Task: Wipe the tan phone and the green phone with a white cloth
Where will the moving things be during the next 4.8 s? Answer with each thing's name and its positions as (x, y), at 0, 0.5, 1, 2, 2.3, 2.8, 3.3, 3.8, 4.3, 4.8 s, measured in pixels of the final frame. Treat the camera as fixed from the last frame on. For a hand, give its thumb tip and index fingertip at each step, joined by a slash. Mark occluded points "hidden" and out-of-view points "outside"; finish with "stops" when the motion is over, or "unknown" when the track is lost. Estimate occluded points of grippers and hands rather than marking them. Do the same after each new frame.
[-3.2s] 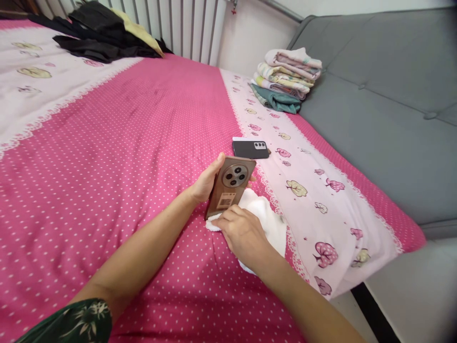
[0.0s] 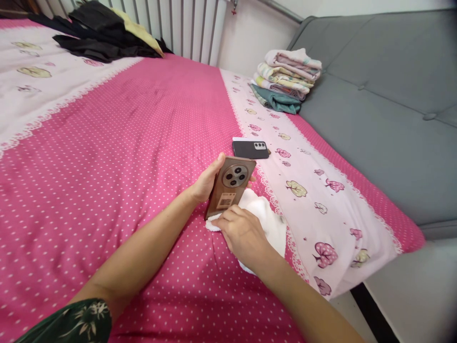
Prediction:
right hand: (221, 226)/(212, 226) (221, 226)/(211, 226) (221, 226)/(212, 226) (221, 226)/(211, 227) (225, 214)/(211, 210) (226, 212)/(212, 206) (219, 222)/(209, 220) (230, 209)/(214, 203) (218, 223)/(209, 222) (231, 207)/(217, 200)

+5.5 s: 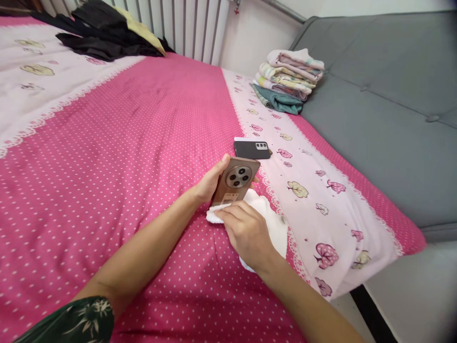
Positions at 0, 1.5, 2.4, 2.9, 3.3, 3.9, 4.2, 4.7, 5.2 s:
white cloth: (271, 222) (281, 231) (278, 227) (280, 227) (271, 222) (231, 199) (280, 227) (272, 222) (229, 201)
right hand: (225, 216)/(213, 212) (241, 204)/(225, 195) (235, 209)/(220, 204) (238, 209)/(223, 202) (228, 224)/(218, 223) (242, 205)/(228, 197) (239, 210)/(224, 203) (229, 222)/(219, 224) (241, 206)/(226, 199)

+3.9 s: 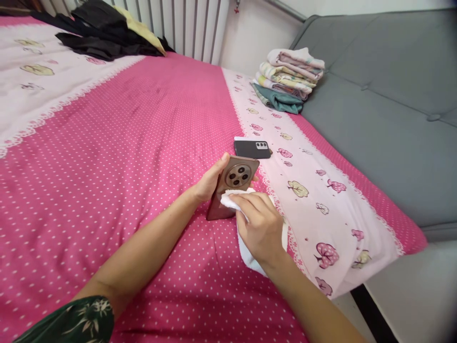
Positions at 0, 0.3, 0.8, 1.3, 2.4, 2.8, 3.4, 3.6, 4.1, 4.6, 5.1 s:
white cloth: (231, 198) (281, 226) (272, 222) (229, 200) (272, 221) (282, 230) (272, 221) (271, 221) (283, 230) (278, 223) (270, 223)
right hand: (242, 204)/(228, 197) (239, 209)/(224, 202) (229, 221)/(219, 223) (241, 205)/(226, 199) (230, 218)/(218, 219) (241, 205)/(225, 198) (229, 221)/(219, 221) (227, 222)/(218, 223) (240, 204)/(225, 198) (233, 212)/(220, 207) (226, 223)/(217, 224)

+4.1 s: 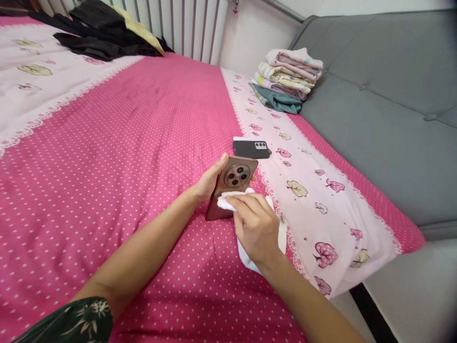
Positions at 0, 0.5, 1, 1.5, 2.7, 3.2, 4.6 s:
white cloth: (281, 230) (277, 223) (269, 223) (279, 226) stops
right hand: (239, 204)/(224, 198) (232, 212)/(219, 207) (225, 223)/(216, 224) (236, 206)/(222, 200) (237, 207)/(223, 202) (238, 208)/(223, 201) (234, 209)/(221, 205)

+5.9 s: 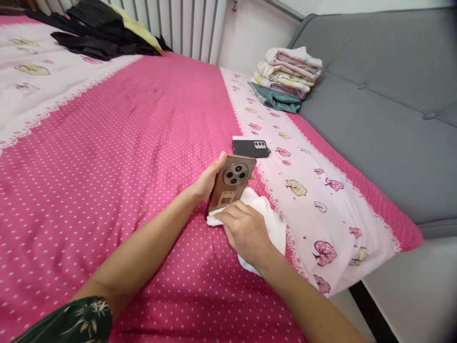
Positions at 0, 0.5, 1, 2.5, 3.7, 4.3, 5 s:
white cloth: (269, 221) (281, 230) (267, 221) (269, 221) (279, 226) (266, 222) (244, 244)
right hand: (224, 218)/(213, 219) (239, 203)/(225, 197) (224, 222)/(213, 222) (224, 220)/(213, 218) (235, 205)/(222, 201) (221, 224)/(212, 225) (244, 200)/(231, 193)

